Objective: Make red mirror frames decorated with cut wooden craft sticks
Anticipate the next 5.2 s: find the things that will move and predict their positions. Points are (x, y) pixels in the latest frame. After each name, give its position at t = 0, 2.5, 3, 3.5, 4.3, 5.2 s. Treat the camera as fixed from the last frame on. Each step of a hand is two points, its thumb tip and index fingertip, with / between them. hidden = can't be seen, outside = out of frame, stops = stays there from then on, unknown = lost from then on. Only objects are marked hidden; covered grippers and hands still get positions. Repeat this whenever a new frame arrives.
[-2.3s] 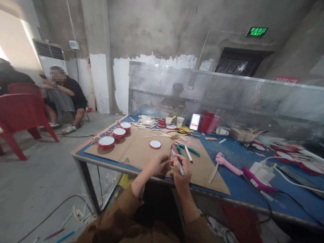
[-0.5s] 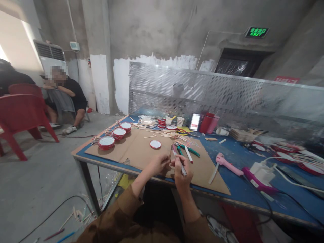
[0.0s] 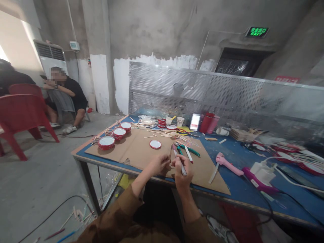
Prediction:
gray marker: (181, 165) hidden hidden hidden (189, 169) (180, 166)

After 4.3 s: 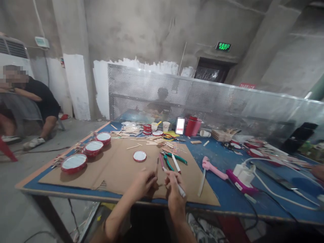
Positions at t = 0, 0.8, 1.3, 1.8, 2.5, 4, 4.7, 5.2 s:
gray marker: (177, 185) (167, 184) (166, 184) (167, 185) (169, 185) hidden hidden hidden
right hand: (171, 173)/(167, 174) (163, 176)/(162, 172) (162, 177)/(161, 171) (163, 177)/(162, 172) (165, 175)/(164, 172) (188, 157)/(185, 153) (179, 155)/(179, 157) (169, 149)/(172, 150)

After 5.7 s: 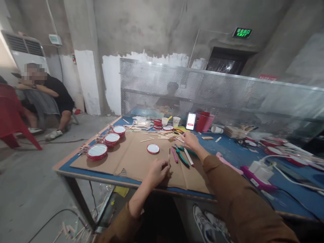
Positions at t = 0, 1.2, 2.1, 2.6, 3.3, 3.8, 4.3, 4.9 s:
peach marker: hidden (190, 167) (188, 166) (188, 166) (188, 166) (182, 170) stops

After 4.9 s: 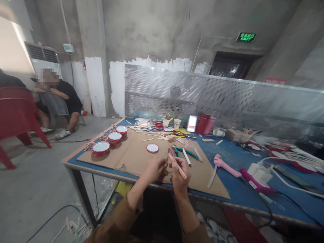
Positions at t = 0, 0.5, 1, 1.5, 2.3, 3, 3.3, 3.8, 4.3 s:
peach marker: (179, 168) (179, 166) (177, 167) (178, 167) (177, 167) (179, 169) (180, 170) (177, 168) (184, 164)

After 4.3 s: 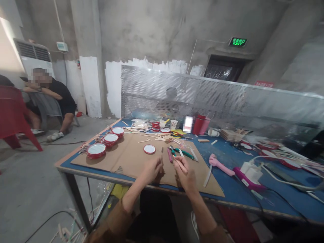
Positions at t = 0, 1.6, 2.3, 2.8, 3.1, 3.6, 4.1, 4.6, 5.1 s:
peach marker: (181, 165) (186, 159) stops
purple-pink marker: (170, 155) hidden (174, 159) (174, 174) stops
right hand: (176, 161)/(174, 159) (166, 150)/(167, 152) (175, 154)/(173, 151) (171, 165)/(170, 162) (168, 166)/(167, 163) (167, 165)/(166, 162) (171, 164)/(170, 162) (167, 165)/(166, 162) (167, 165)/(166, 162)

